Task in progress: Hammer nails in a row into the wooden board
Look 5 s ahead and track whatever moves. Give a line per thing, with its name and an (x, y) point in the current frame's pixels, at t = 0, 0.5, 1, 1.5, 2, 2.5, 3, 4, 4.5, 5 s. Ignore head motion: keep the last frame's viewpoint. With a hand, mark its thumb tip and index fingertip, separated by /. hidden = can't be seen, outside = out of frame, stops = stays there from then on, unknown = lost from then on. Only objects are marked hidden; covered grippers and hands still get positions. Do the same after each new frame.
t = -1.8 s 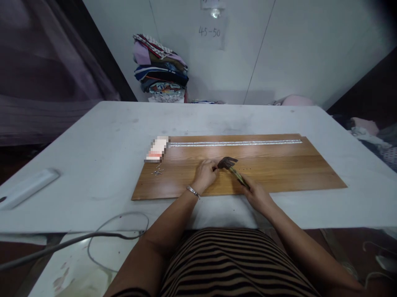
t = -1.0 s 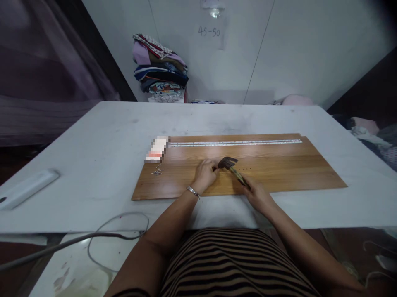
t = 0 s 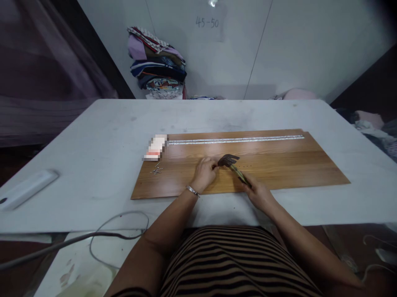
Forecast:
claw hammer with yellow-black handle: (236, 170) (235, 170) (238, 171) (237, 169) (242, 169) stops
left hand: (217, 167)/(218, 168) (216, 167)/(218, 168) (217, 168)/(219, 168) (219, 168)/(222, 166) (158, 165)/(161, 165) (158, 166)/(160, 167) (158, 165)/(157, 166) (167, 161)/(168, 160) (215, 164)/(216, 166) (220, 164)/(222, 166)
right hand: (243, 184)/(237, 173) (243, 185)/(237, 173) (244, 184)/(240, 174) (244, 184)/(242, 174) (247, 183)/(245, 174) (248, 183)/(246, 173) (248, 184)/(245, 174) (245, 183)/(244, 178) stops

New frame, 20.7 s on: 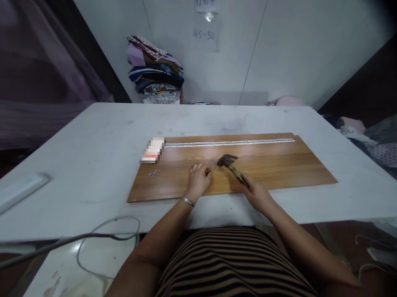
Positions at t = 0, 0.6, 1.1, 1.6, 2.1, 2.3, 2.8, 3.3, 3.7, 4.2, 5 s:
left hand: (209, 173)/(210, 172) (209, 173)/(210, 172) (210, 173)/(210, 172) (209, 172)/(210, 173) (208, 170)/(209, 172) (206, 169)/(208, 171) (198, 169)/(199, 171) (191, 171)/(193, 172) (180, 169)/(178, 177) (182, 171)/(181, 178) (182, 171)/(182, 178)

